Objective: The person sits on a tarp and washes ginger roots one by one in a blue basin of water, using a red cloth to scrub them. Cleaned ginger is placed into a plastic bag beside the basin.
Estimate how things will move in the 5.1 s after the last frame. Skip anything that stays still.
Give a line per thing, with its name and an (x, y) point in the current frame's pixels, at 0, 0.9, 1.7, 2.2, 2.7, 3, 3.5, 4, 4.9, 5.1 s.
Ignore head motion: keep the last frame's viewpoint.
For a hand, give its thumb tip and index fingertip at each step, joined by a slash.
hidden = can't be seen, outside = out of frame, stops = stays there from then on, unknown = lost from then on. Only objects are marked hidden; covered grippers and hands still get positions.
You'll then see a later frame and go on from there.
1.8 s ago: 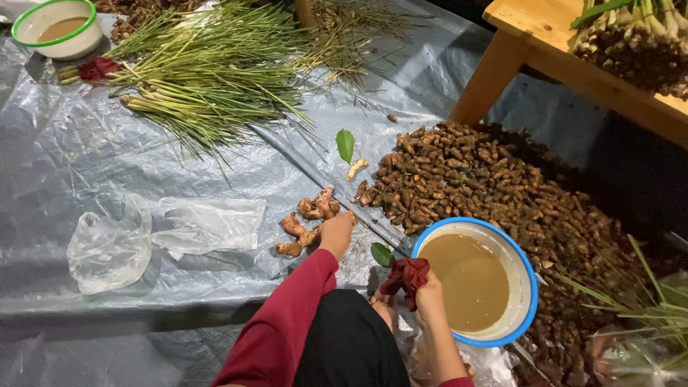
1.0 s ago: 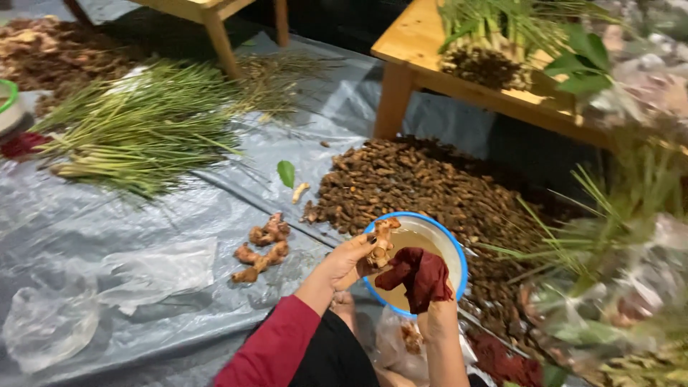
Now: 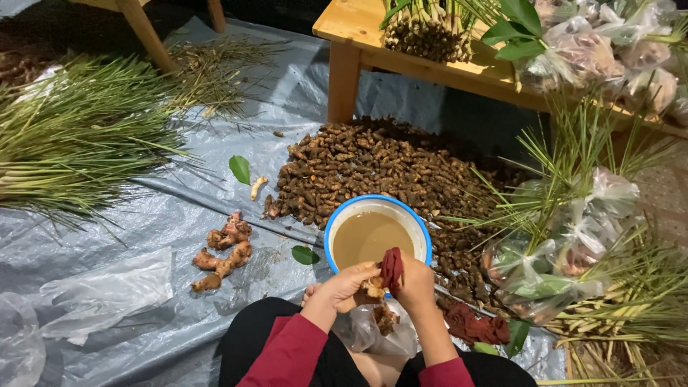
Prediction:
dark red cloth: (392, 270) (418, 271) (389, 277) (392, 284) (398, 284) (414, 282) (401, 289) (402, 281) stops
pale knobby ginger root: (373, 287) (386, 271) (377, 251) (381, 252) (382, 250) (383, 254) (382, 253) (383, 254) (385, 257) (387, 260)
left hand: (388, 267)/(383, 272) (379, 262)/(382, 258) (382, 259)/(382, 252) (386, 260)/(383, 246) (380, 254)/(384, 244) (376, 252)/(376, 242) (376, 253)/(377, 235) (379, 258)/(381, 247) (384, 260)/(390, 247) (385, 260)/(395, 245)
right hand: (389, 265)/(393, 269) (421, 266)/(414, 258) (389, 272)/(387, 266) (393, 272)/(387, 274) (400, 278)/(398, 268) (417, 277)/(417, 269) (403, 271)/(394, 267) (400, 280)/(400, 261) (392, 275)/(393, 269) (387, 270)/(392, 265)

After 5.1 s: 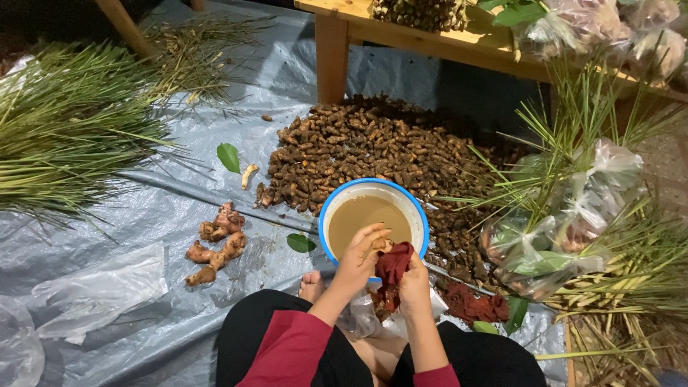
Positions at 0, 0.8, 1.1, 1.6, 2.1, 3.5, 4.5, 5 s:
dark red cloth: (393, 268) (406, 257) (398, 253) (387, 263) (402, 268) (395, 264) (382, 262) (403, 267)
pale knobby ginger root: (382, 246) (379, 253) (378, 252) (376, 256) (380, 268) (379, 271) (370, 239) (388, 253)
left hand: (379, 247)/(389, 230) (375, 238)/(378, 236) (377, 235)/(379, 236) (367, 241)/(376, 253) (378, 244)/(375, 267) (376, 247)/(386, 242) (368, 237)/(372, 237) (387, 251)/(391, 238)
right hand: (382, 256)/(387, 250) (400, 250)/(407, 241) (384, 258)/(389, 244) (373, 255)/(378, 246) (390, 261)/(394, 252) (402, 257)/(395, 265) (376, 257)/(379, 249) (395, 253)/(395, 262)

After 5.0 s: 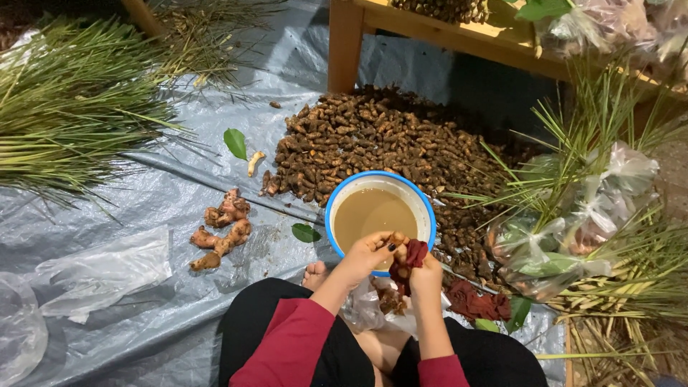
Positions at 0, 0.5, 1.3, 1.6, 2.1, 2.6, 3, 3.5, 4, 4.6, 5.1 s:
dark red cloth: (411, 261) (412, 262) (441, 288) (489, 327) (439, 333) (498, 328) (491, 327) (485, 328) (479, 340) (571, 349) (556, 333)
pale knobby ginger root: (397, 246) (386, 234) (408, 268) (406, 273) (406, 292) (416, 308) (413, 309) (397, 302) stops
clear plastic bag: (383, 306) (383, 306) (383, 306) (383, 306) (383, 306) (383, 306) (383, 306) (417, 311) (406, 307) (404, 301) (404, 301)
left hand: (396, 244)/(400, 231) (377, 226)/(379, 220) (401, 267)/(406, 248) (401, 281)/(400, 263) (416, 311)/(418, 291) (423, 323)/(430, 307) (405, 321)/(420, 309) (378, 319)/(381, 299) (387, 305)/(389, 286) (393, 291)/(390, 278) (393, 293)/(396, 273)
right hand: (403, 247)/(403, 256) (402, 261)/(407, 248) (438, 280)/(442, 288) (488, 292)/(477, 290) (428, 327)/(431, 334) (525, 313)/(499, 314) (519, 314)/(498, 308) (515, 311)/(495, 308) (525, 321)/(505, 321) (620, 360)/(591, 365) (591, 347)/(581, 336)

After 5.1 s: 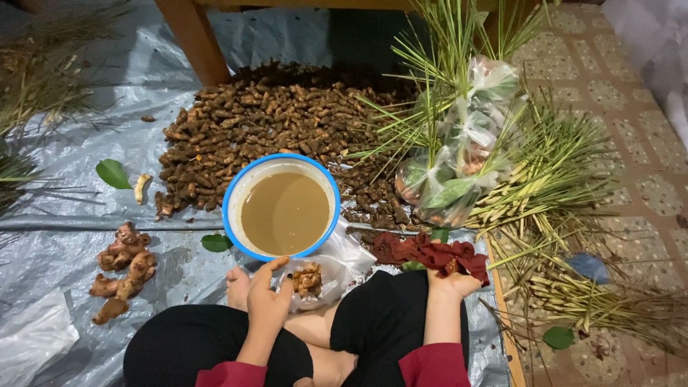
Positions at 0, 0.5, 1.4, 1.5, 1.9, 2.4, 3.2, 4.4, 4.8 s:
dark red cloth: (454, 259) (438, 228) (398, 208) (397, 208) (415, 217) (353, 220) (318, 219) (302, 204) (302, 208)
dark muddy ginger root: hidden hidden hidden hidden hidden (323, 206) (250, 195) (272, 210) (281, 217)
left hand: (285, 281)/(285, 260) (317, 249)/(321, 234) (299, 220)/(305, 209) (299, 220)/(305, 210) (298, 221)/(306, 212) (311, 223)/(313, 211) (251, 195)/(253, 194) (275, 218)/(272, 201) (280, 218)/(283, 217)
right hand: (483, 261)/(473, 254) (436, 222)/(437, 220) (403, 206)/(407, 205) (402, 203)/(407, 206) (409, 210)/(410, 210) (346, 204)/(342, 206) (326, 204)/(319, 199) (285, 214)/(289, 194) (296, 200)/(300, 210)

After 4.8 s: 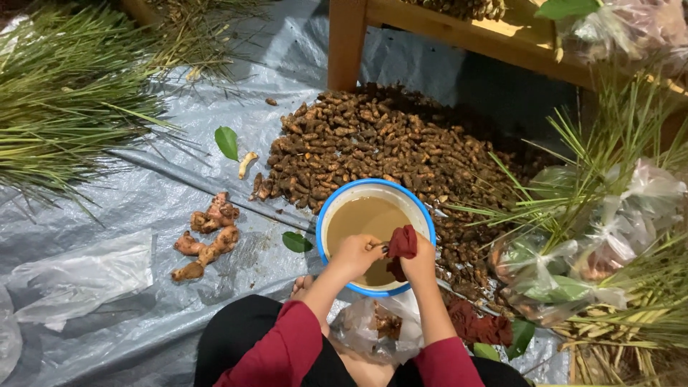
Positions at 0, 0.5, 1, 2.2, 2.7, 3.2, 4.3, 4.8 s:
dark red cloth: (402, 246) (379, 257) (376, 258) (376, 260) (378, 252) (375, 249) (373, 251) (368, 250)
dark muddy ginger root: (382, 248) (365, 250) (362, 249) hidden hidden hidden hidden (358, 237)
left hand: (382, 250)/(383, 249) (364, 249)/(364, 248) (364, 249)/(363, 245) (366, 245)/(361, 242) (365, 246)/(359, 251) (362, 241)/(360, 245) (362, 238)/(359, 247) (362, 233)/(359, 240)
right hand: (399, 236)/(399, 247) (380, 246)/(376, 241) (378, 250)/(373, 242) (375, 256)/(371, 257) (385, 248)/(385, 246) (371, 254)/(380, 258) (371, 254)/(371, 239) (369, 249)/(366, 241)

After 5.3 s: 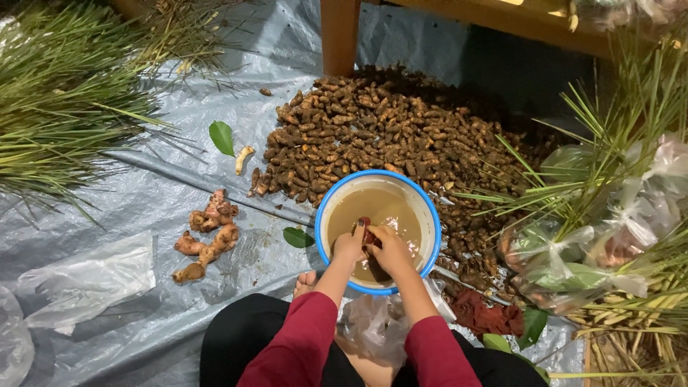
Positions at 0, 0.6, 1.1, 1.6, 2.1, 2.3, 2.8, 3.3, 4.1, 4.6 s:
dark red cloth: (372, 249) (380, 258) (381, 251) (380, 253) (390, 240) (389, 250) (378, 242) (382, 249) (380, 246) (376, 249)
left hand: (362, 224)/(363, 242) (371, 232)/(369, 238) (362, 227)/(363, 237) (372, 229)/(368, 237) (359, 227)/(349, 228) (367, 229)/(359, 228) (377, 246)/(373, 236) (373, 245)/(370, 233) (369, 232)/(361, 221) (364, 235)/(363, 231)
right hand: (369, 247)/(367, 227) (381, 235)/(380, 235) (382, 234)/(382, 227) (383, 237)/(384, 236) (400, 233)/(398, 230) (391, 235)/(390, 230) (377, 235)/(376, 219) (385, 232)/(383, 223) (382, 233)/(381, 222) (369, 244)/(371, 229)

